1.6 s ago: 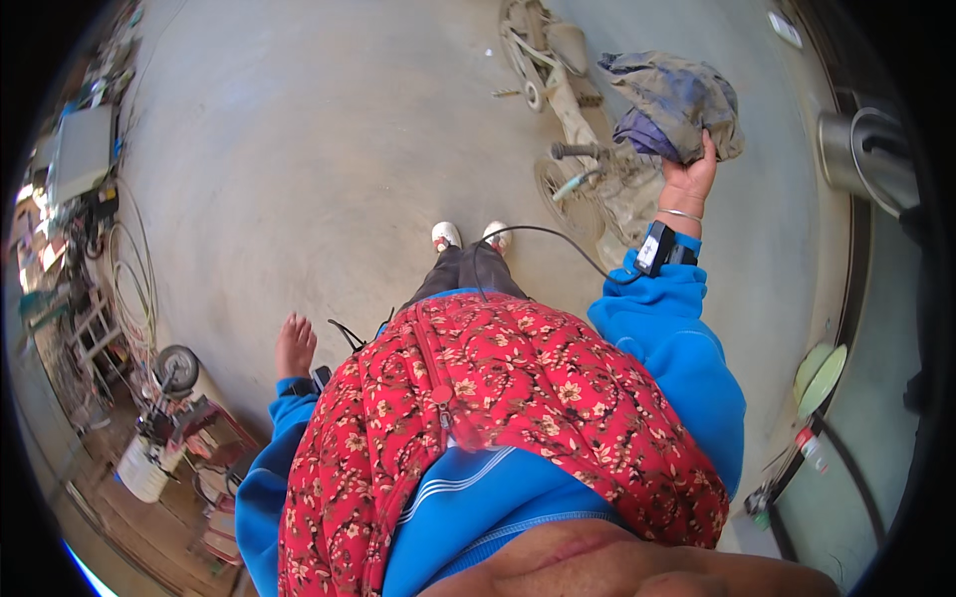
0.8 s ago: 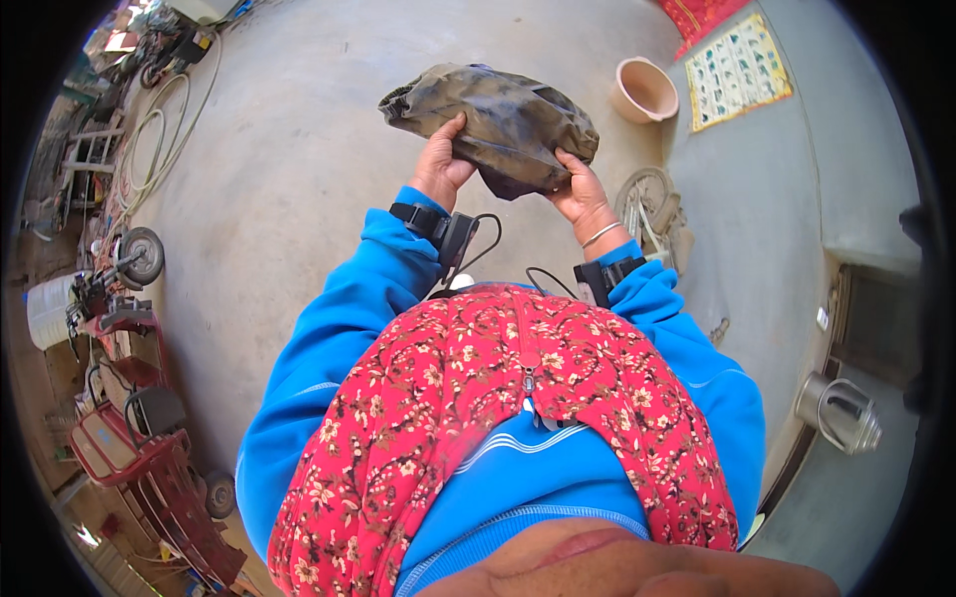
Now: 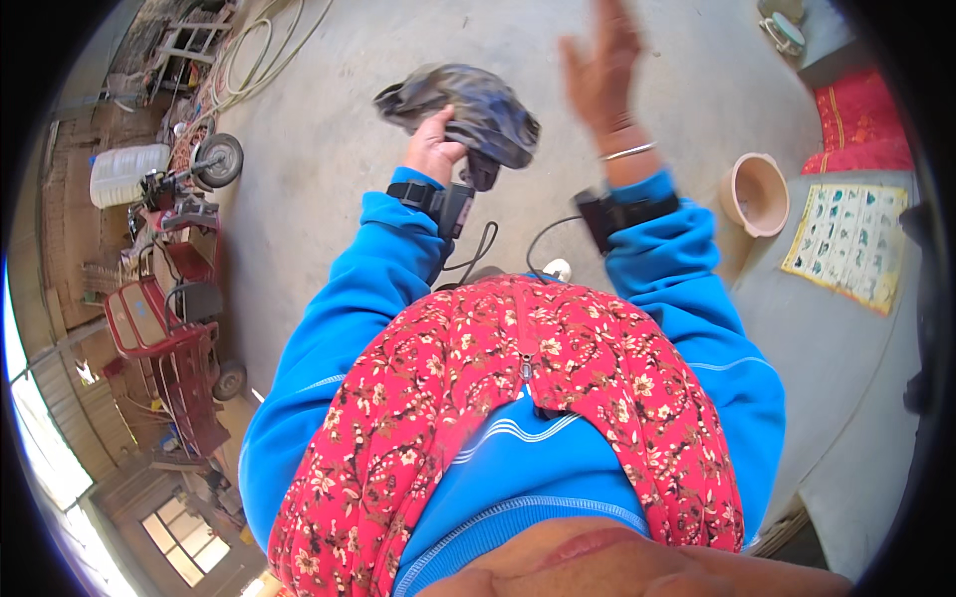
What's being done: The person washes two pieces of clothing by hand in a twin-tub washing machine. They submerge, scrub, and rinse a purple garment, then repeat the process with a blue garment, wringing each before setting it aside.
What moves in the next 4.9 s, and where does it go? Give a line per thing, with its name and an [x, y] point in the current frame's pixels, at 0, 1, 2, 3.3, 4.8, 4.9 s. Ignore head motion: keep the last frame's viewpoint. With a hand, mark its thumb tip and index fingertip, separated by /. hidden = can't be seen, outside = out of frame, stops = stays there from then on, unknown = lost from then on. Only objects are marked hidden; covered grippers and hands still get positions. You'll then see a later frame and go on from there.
purple patterned sleeve cover: [475, 158] [466, 32] hidden hidden hidden hidden
dusty gray-blue sleeve cover: [460, 109] outside [386, 17] [373, 6] outside outside
left hand: [457, 112]/[461, 107] outside/[447, 1] [375, 47]/[370, 53] [365, 35]/[361, 46] outside outside
right hand: [559, 56]/[587, 20] [690, 98]/[696, 107] [700, 24]/[701, 29] outside outside outside

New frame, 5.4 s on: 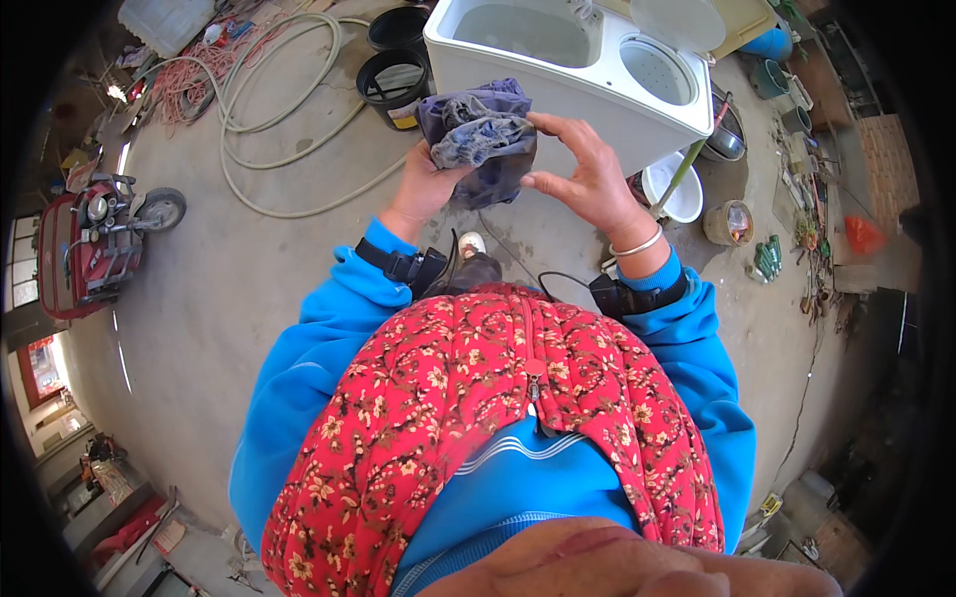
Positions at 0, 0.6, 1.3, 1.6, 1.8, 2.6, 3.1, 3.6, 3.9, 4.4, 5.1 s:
purple patterned sleeve cover: [472, 107] [437, 192] [373, 234] [364, 234] [373, 233] [368, 250] [450, 179] [453, 244] [459, 258] [388, 278] [381, 289]
dusty gray-blue sleeve cover: [484, 140] [460, 224] [462, 273] [574, 276] [601, 283] [564, 423] stops
left hand: [472, 162]/[471, 140] [450, 250]/[454, 209] [358, 234]/[356, 213] [338, 223]/[334, 205] [350, 220]/[346, 201] [324, 231]/[345, 212] [372, 257]/[365, 242] [360, 278]/[356, 268] [355, 290]/[352, 279] [373, 239]/[388, 214] [376, 277]/[382, 274]
right hand: [529, 183]/[535, 123] [464, 234]/[459, 199] [484, 255]/[479, 227] [590, 243]/[594, 214] [621, 233]/[626, 214] [424, 292]/[408, 245] [509, 201]/[512, 187] [498, 241]/[498, 240] [504, 259]/[504, 248] [400, 309]/[389, 296] [367, 274]/[391, 269]

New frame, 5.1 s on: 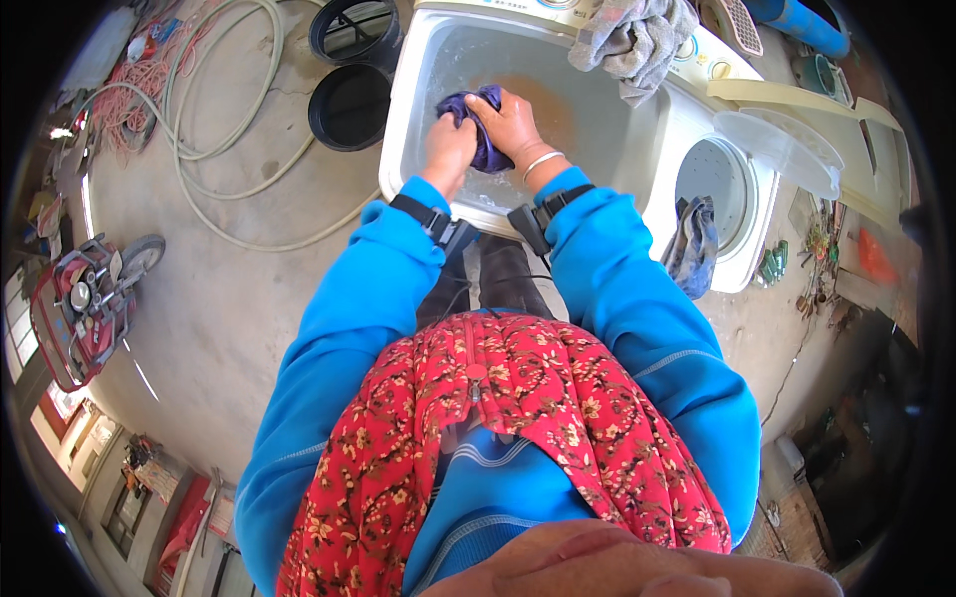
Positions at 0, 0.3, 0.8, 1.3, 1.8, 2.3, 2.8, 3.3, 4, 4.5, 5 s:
purple patterned sleeve cover: [475, 125] [488, 107] [475, 127] [456, 127] [504, 130] [468, 149] [472, 129] [525, 150] [452, 123] [485, 105] [480, 143]
left hand: [469, 114]/[469, 117] [460, 139]/[440, 124] [468, 112]/[446, 127] [451, 110]/[457, 109] [448, 124]/[431, 113] [458, 102]/[476, 117] [449, 103]/[459, 107] [455, 109]/[444, 109] [449, 107]/[458, 108] [469, 137]/[479, 119] [464, 185]/[475, 179]
right hand: [470, 100]/[488, 103] [520, 146]/[514, 131] [510, 141]/[503, 129] [454, 120]/[460, 110] [541, 165]/[536, 150] [475, 147]/[468, 134] [485, 99]/[497, 102] [560, 156]/[564, 150] [444, 113]/[455, 113] [543, 123]/[550, 99] [530, 172]/[542, 155]

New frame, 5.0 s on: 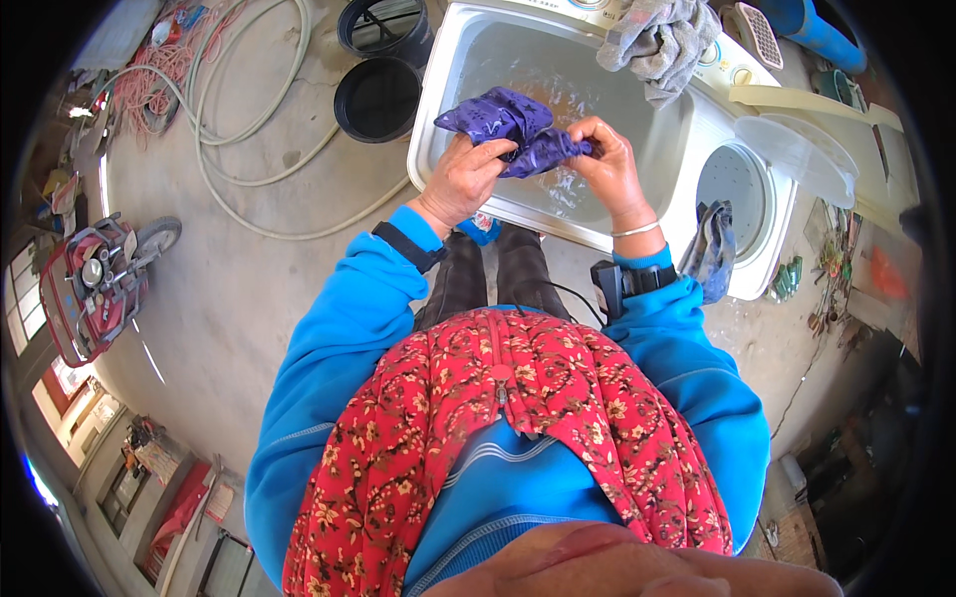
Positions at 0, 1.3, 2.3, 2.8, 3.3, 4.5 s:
purple patterned sleeve cover: [512, 130] [526, 167] [534, 140] [539, 142] [524, 148] [543, 109]
left hand: [494, 170]/[505, 164] [513, 224]/[509, 220] [493, 118]/[501, 114] [524, 155]/[528, 142] [509, 155]/[516, 148] [434, 82]/[438, 54]
right hand: [559, 160]/[572, 144] [545, 146]/[543, 146] [560, 130]/[569, 128] [553, 131]/[546, 138] [530, 154]/[525, 156] [621, 125]/[618, 125]

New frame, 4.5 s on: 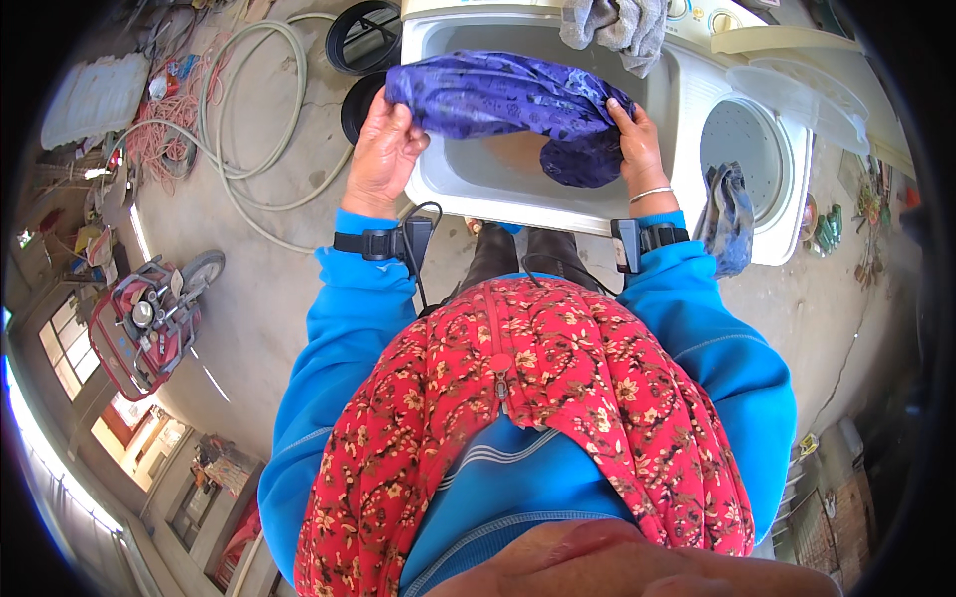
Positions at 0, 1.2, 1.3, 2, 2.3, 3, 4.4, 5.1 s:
purple patterned sleeve cover: [520, 104] [524, 117] [525, 117] [585, 128] [518, 122] [523, 108] [551, 102] [495, 106]
left hand: [402, 109]/[401, 79] [405, 100]/[413, 97] [404, 100]/[415, 95] [457, 98]/[437, 78] [519, 118]/[513, 92] [477, 91]/[468, 94] [482, 78]/[485, 81] [491, 66]/[509, 75]
right hand: [608, 101]/[606, 101] [612, 100]/[605, 112] [613, 100]/[605, 112] [622, 96]/[617, 88] [520, 115]/[513, 103] [532, 120]/[533, 92] [550, 86]/[567, 80] [487, 108]/[485, 89]

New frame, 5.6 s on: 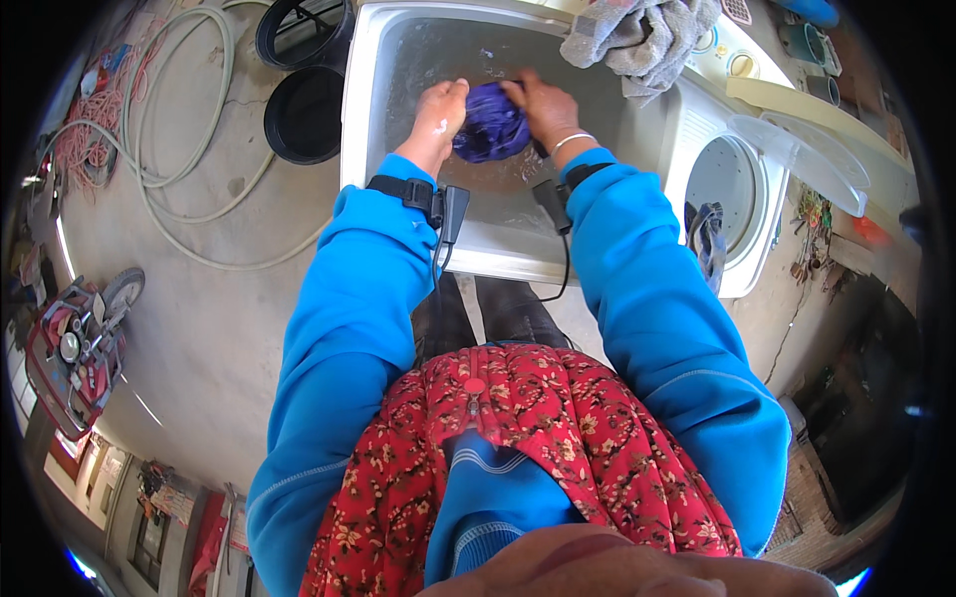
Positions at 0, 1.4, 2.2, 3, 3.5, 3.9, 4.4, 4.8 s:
purple patterned sleeve cover: [490, 122] [462, 99] [488, 93] [499, 97] [509, 107] [486, 141] [500, 135] [469, 106]
left hand: [462, 83]/[470, 89] [470, 77]/[483, 82] [446, 52]/[471, 58] [435, 67]/[409, 71] [440, 93]/[432, 74] [446, 90]/[428, 76] [481, 74]/[474, 85] [467, 56]/[507, 69]
right hand: [506, 86]/[524, 79] [455, 75]/[462, 69] [537, 89]/[530, 91] [554, 95]/[582, 81] [572, 104]/[582, 85] [523, 142]/[532, 104] [508, 123]/[505, 115] [490, 108]/[492, 85]

